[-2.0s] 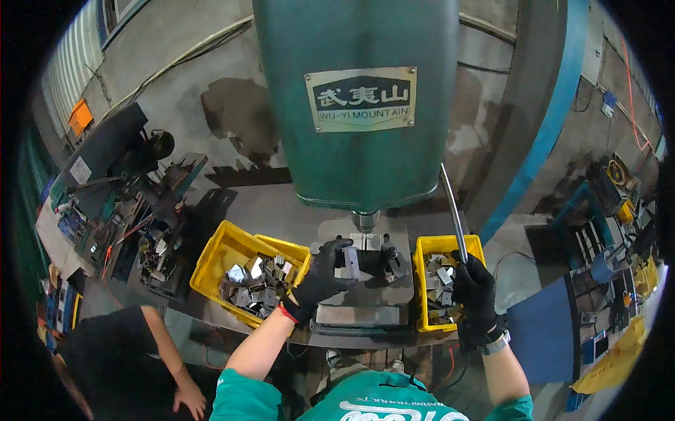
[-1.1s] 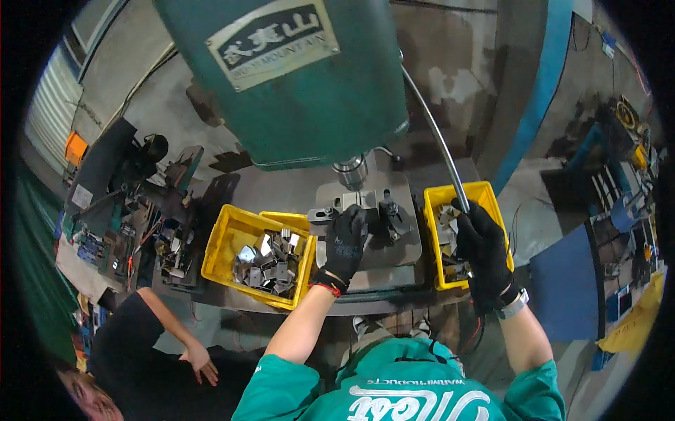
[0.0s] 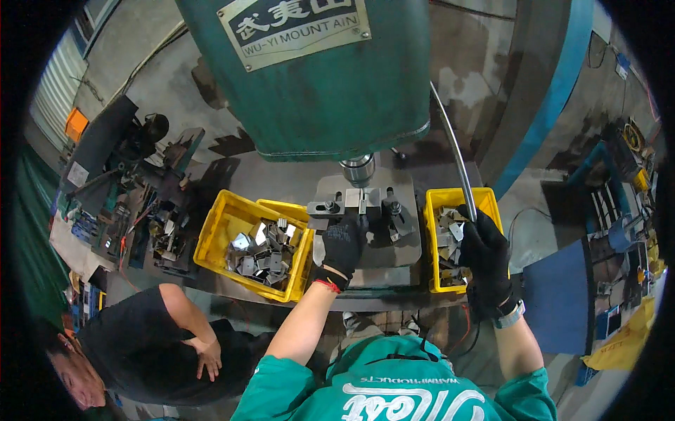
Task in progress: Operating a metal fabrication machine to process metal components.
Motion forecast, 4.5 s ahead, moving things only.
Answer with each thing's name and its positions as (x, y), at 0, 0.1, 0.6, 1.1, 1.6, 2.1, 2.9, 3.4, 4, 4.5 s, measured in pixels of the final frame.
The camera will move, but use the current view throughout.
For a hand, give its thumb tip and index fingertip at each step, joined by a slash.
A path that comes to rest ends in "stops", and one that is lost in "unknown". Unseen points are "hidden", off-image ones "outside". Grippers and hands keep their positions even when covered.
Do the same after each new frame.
steel feed lever with black knob: (457, 154) (458, 156) (458, 159) (460, 166) (452, 166) (455, 182) (457, 172) (457, 169) (465, 166) (463, 166)
left hand: (366, 222)/(359, 223) (365, 224)/(359, 223) (361, 212)/(344, 187) (363, 208)/(355, 194) (357, 210)/(346, 194) (364, 212)/(350, 188) (364, 203)/(355, 192) (362, 202)/(353, 190) (367, 202)/(357, 190) (365, 198)/(358, 185)
right hand: (468, 227)/(464, 213) (468, 227)/(464, 213) (466, 226)/(462, 213) (463, 229)/(461, 213) (454, 224)/(456, 210) (458, 221)/(455, 209) (458, 216)/(455, 203) (458, 219)/(455, 210) (469, 222)/(464, 213) (470, 226)/(464, 217)

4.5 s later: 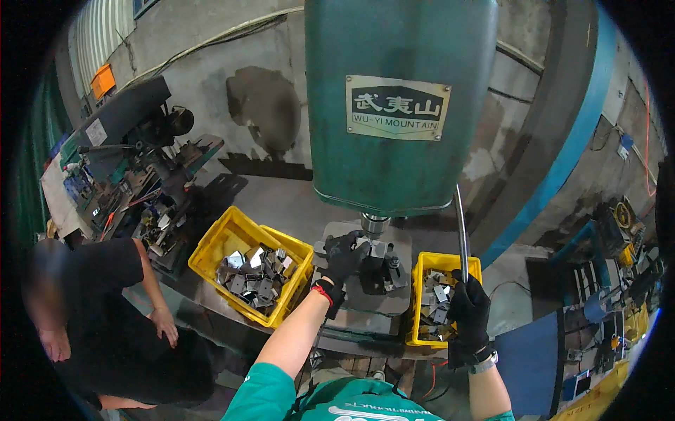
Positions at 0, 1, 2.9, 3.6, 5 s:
steel feed lever with black knob: (462, 235) (454, 245) (441, 249) (474, 235) (474, 235)
small metal hinge plate: (366, 246) (310, 255) hidden hidden hidden
left hand: (368, 247)/(363, 235) (319, 254)/(315, 242) (247, 271)/(247, 270) (259, 278)/(258, 270) (295, 303)/(295, 305)
right hand: (459, 285)/(455, 277) (451, 283)/(453, 270) (368, 238)/(364, 229) (455, 247)/(450, 238) (459, 259)/(447, 257)

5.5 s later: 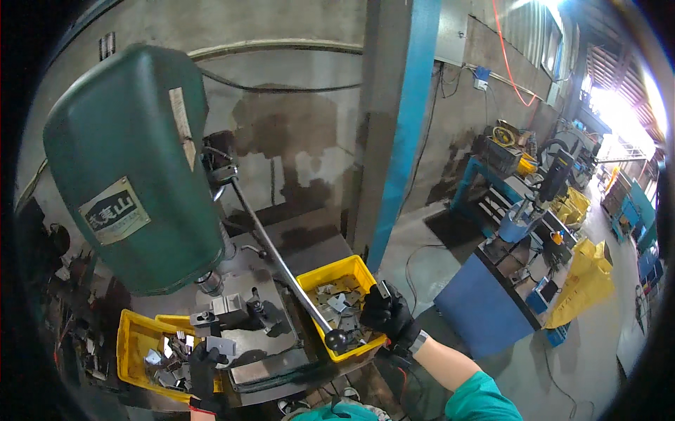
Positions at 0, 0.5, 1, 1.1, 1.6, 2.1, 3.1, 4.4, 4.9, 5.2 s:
steel feed lever with black knob: (280, 263) (280, 263) (280, 263) (280, 263) (280, 263) (280, 263) (280, 263) (288, 263) (289, 263) (294, 264)
small metal hinge plate: (220, 348) (217, 348) (212, 345) (213, 345) (214, 352) (216, 356) (225, 331) (230, 303) stops
small metal hinge plate: (383, 289) (411, 296) (412, 308) (411, 309) (403, 304) (405, 302) hidden hidden hidden hidden
left hand: (214, 351)/(216, 346) (211, 346)/(214, 344) (202, 345)/(203, 343) (202, 345)/(203, 343) (207, 352)/(206, 350) (209, 356)/(209, 355) (224, 333)/(219, 333) (239, 313)/(218, 297) (236, 310)/(226, 298) (235, 310)/(224, 299)
right hand: (384, 282)/(386, 301) (407, 296)/(411, 305) (413, 316)/(405, 315) (416, 315)/(407, 311) (400, 312)/(394, 304) (410, 306)/(405, 303) (360, 296)/(358, 271) (310, 305)/(303, 295) (315, 296)/(304, 296) (319, 291)/(310, 293)

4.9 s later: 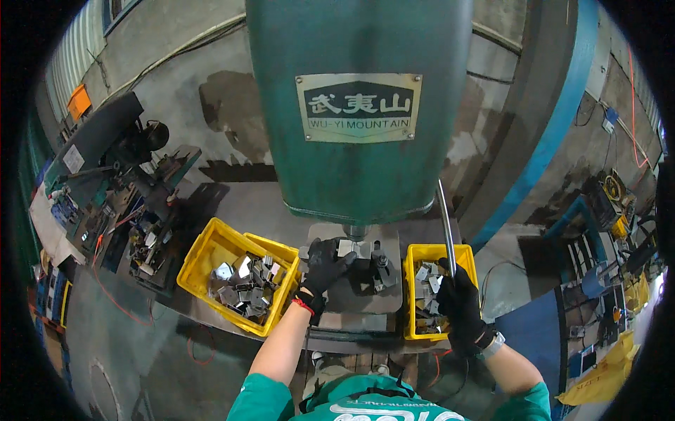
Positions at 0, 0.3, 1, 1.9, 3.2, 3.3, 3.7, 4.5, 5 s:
left hand: (352, 256)/(345, 242) (352, 256)/(344, 242) (352, 259)/(342, 240) (351, 253)/(344, 240) (353, 246)/(346, 235) (353, 244)/(347, 235) (353, 244)/(347, 238) (342, 246)/(340, 245) (343, 246)/(341, 242)
right hand: (454, 272)/(440, 268) (452, 268)/(440, 266) (445, 268)/(435, 266) (442, 272)/(436, 265) (456, 282)/(450, 270) (454, 281)/(449, 270) (443, 282)/(442, 268) (436, 276)/(436, 265) (438, 272)/(435, 264)

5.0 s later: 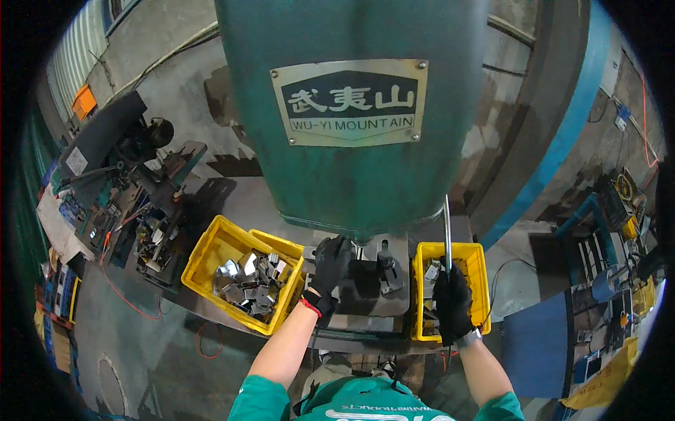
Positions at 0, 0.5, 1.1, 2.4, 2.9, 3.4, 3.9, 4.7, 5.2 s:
steel feed lever with black knob: (447, 238) (447, 229) (453, 234) (457, 223) (456, 216) (455, 215) (459, 222) (457, 227) (455, 229)
small metal hinge plate: hidden hidden hidden (338, 271) (350, 276) (355, 273) (358, 256) (354, 249) (352, 248)
left hand: (348, 245)/(346, 241) (348, 236)/(353, 237) (352, 237)/(351, 243) (347, 288)/(345, 250) (357, 289)/(360, 256) (360, 279)/(357, 263) (356, 272)/(351, 271) (364, 265)/(357, 240) (357, 256)/(348, 240)
right hand: (446, 275)/(443, 266) (442, 277)/(441, 266) (447, 280)/(445, 272) (458, 289)/(455, 278) (459, 290)/(453, 282) (458, 287)/(453, 279) (459, 289)/(455, 278) (456, 287)/(452, 276) (451, 285)/(449, 275)

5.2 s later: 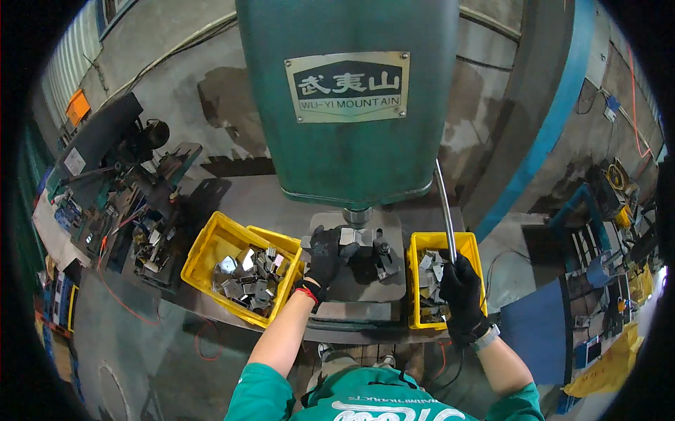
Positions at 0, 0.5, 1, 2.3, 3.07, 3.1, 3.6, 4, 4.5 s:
left hand: (354, 245)/(344, 229) (353, 245)/(345, 230) (352, 246)/(343, 231) (352, 241)/(347, 228) (353, 237)/(347, 225) (353, 236)/(347, 225) (351, 234)/(347, 228) (343, 235)/(343, 228) (342, 238)/(341, 233)

